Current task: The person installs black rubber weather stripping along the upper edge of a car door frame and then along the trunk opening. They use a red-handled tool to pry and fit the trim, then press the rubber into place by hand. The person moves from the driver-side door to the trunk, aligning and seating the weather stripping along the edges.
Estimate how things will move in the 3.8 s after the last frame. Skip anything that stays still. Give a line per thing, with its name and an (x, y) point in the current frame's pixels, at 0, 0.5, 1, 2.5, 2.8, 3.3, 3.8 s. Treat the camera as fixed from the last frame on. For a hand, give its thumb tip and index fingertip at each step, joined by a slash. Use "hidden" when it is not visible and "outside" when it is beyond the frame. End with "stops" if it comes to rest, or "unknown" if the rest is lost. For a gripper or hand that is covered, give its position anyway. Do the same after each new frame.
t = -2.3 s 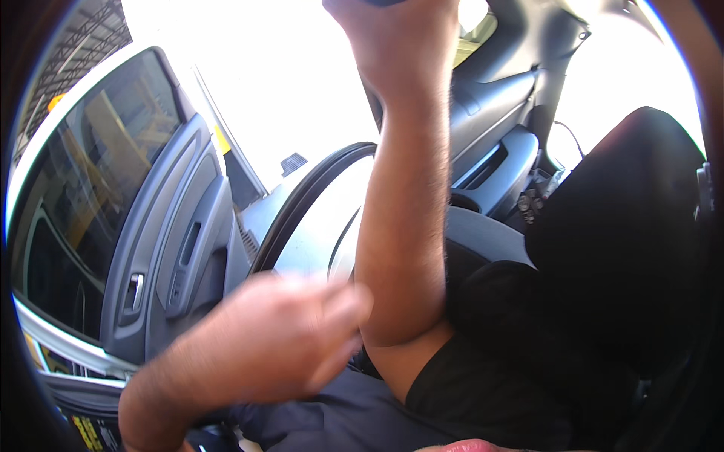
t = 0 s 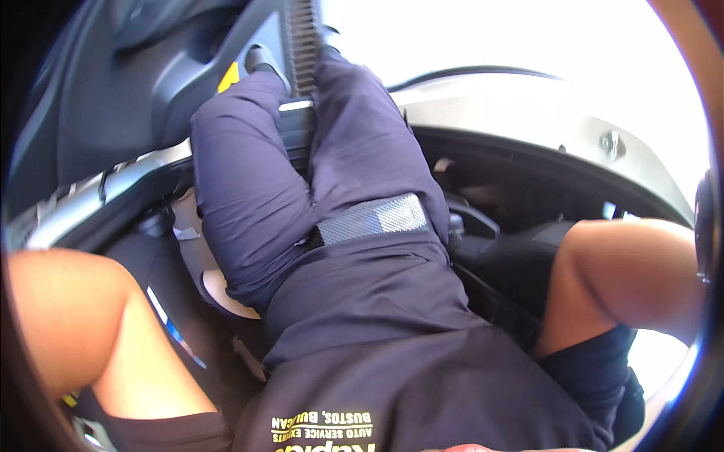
pink cloth: hidden hidden hidden (393, 362) (393, 362) (391, 349) (505, 155)

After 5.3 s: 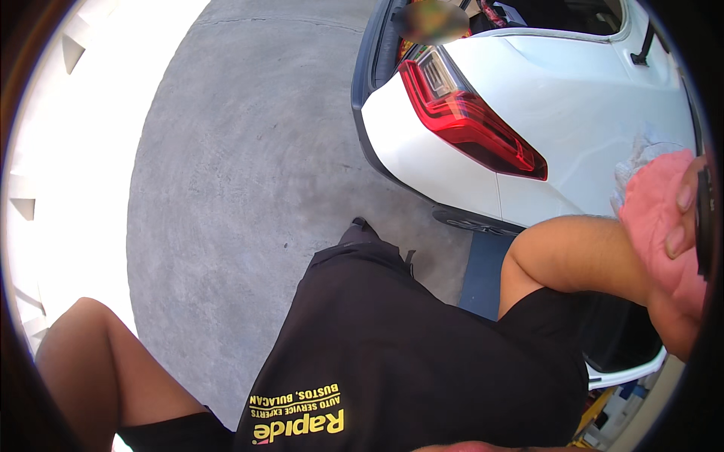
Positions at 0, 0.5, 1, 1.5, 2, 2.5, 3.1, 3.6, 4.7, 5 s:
pink cloth: (662, 220) outside outside (332, 58) (329, 22) (336, 45) (346, 78) (356, 76) (335, 45) (333, 13)
black rubber trunk weather strip: hidden (456, 24) (456, 24) (456, 24) (456, 24) (456, 24) (445, 41) (397, 16) (390, 12) (389, 5)

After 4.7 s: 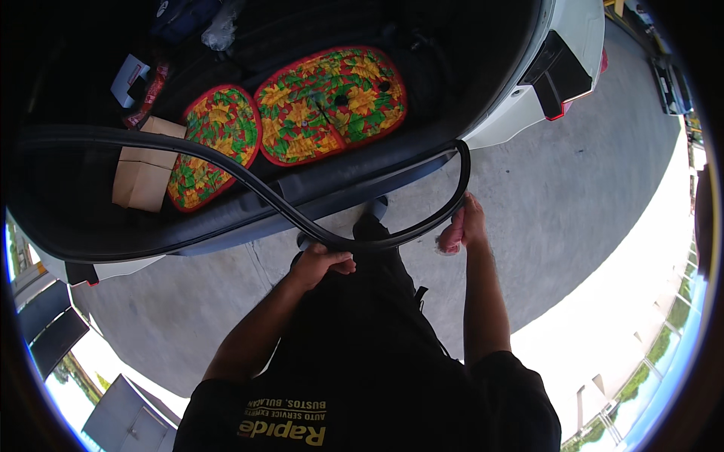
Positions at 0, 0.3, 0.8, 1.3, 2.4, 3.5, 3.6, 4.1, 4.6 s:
pink cloth: (451, 233) (388, 274) (376, 238) (361, 244) (205, 278) (262, 269) (325, 252) (366, 275) (425, 328)
black rubber trunk weather strip: (288, 212) (250, 228) (177, 237) (172, 276) (165, 290) (159, 315) (150, 312) (153, 184) (151, 165)
left hand: (347, 253)/(349, 255) (249, 241)/(251, 243) (177, 252)/(177, 260) (163, 274)/(164, 279) (223, 292)/(225, 283) (197, 295)/(204, 291) (169, 292)/(176, 288) (171, 171)/(178, 177) (254, 196)/(246, 182)
right hand: (465, 191)/(455, 197) (388, 233)/(381, 241) (393, 204)/(374, 206) (370, 207)/(365, 212) (184, 243)/(188, 252) (229, 243)/(240, 246) (294, 224)/(304, 229) (345, 247)/(354, 249) (417, 297)/(421, 304)

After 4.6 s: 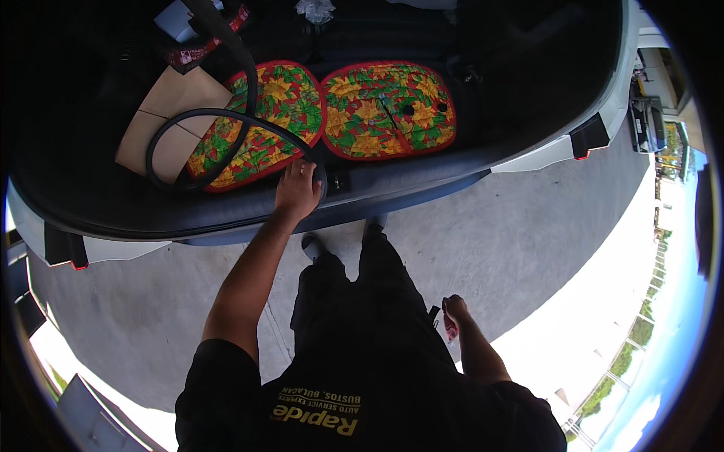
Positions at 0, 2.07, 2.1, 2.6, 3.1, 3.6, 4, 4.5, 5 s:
pink cloth: (450, 325) hidden hidden hidden hidden (485, 241) (485, 275) (500, 246) (517, 206)
black rubber trunk weather strip: (215, 113) (198, 117) stops
left hand: (317, 182)/(310, 166) (338, 245)/(320, 250) (337, 246)/(317, 252) (359, 260)/(334, 258) (360, 272)/(353, 272) (365, 304)/(361, 300) (385, 196)/(366, 188) (393, 132)/(364, 121) (402, 175)/(388, 169)
right hand: (443, 297)/(445, 305) (388, 242)/(384, 249) (390, 243)/(386, 252) (439, 245)/(427, 256) (446, 223)/(440, 239) (455, 232)/(452, 242) (469, 255)/(468, 268) (470, 256)/(467, 266) (498, 176)/(494, 177)

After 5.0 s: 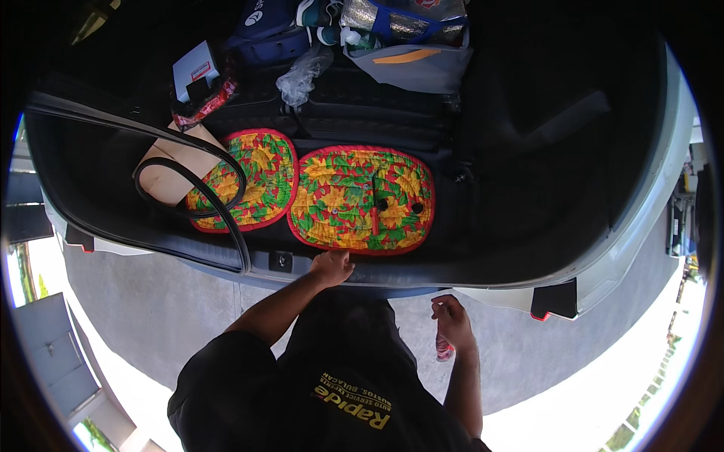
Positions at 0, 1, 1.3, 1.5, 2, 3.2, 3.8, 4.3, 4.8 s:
pink cloth: (443, 344) (436, 284) (409, 276) (398, 270) (382, 284) (385, 287) (385, 285) (384, 284) (384, 278)
red-handled pry tool: (374, 209) (374, 209) (374, 209) (374, 209) (374, 209) (374, 209) (374, 209) (387, 215) (401, 223)
left hand: (351, 270)/(342, 259) (373, 283)/(355, 280) (380, 223)/(369, 223) (370, 229)/(361, 218) (373, 236)/(359, 214) (362, 211)/(364, 201) (335, 213)/(331, 198) (380, 215)/(364, 207) (410, 212)/(410, 212)
right hand: (435, 306)/(434, 305) (418, 257)/(418, 239) (405, 251)/(415, 242) (401, 248)/(413, 242) (384, 267)/(395, 259) (384, 262)/(396, 251) (381, 267)/(389, 255) (381, 262)/(390, 249) (386, 250)/(398, 244)

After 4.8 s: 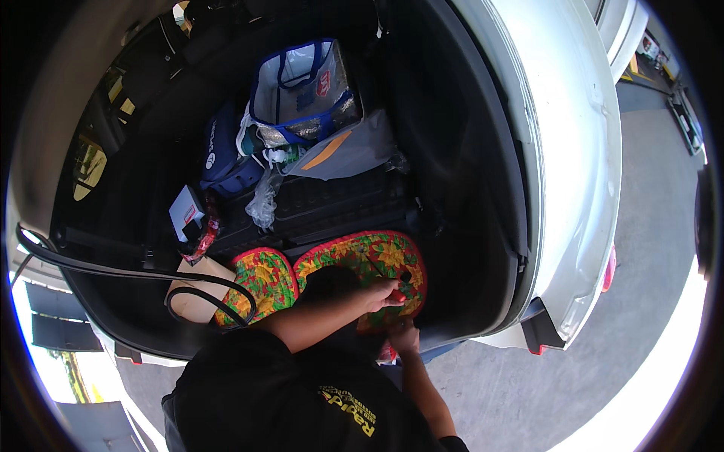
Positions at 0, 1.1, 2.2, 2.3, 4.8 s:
pink cloth: (389, 351) (352, 207) (352, 207) (352, 207) hidden
red-handled pry tool: (395, 296) (324, 5) (344, 7) (345, 5) outside
left hand: (397, 285)/(399, 284) (342, 7)/(346, 8) (364, 22)/(362, 20) (365, 20)/(363, 18) (311, 2)/outside
right hand: (391, 325)/(402, 315) (419, 133)/(428, 106) (417, 135)/(425, 110) (419, 134)/(427, 111) outside

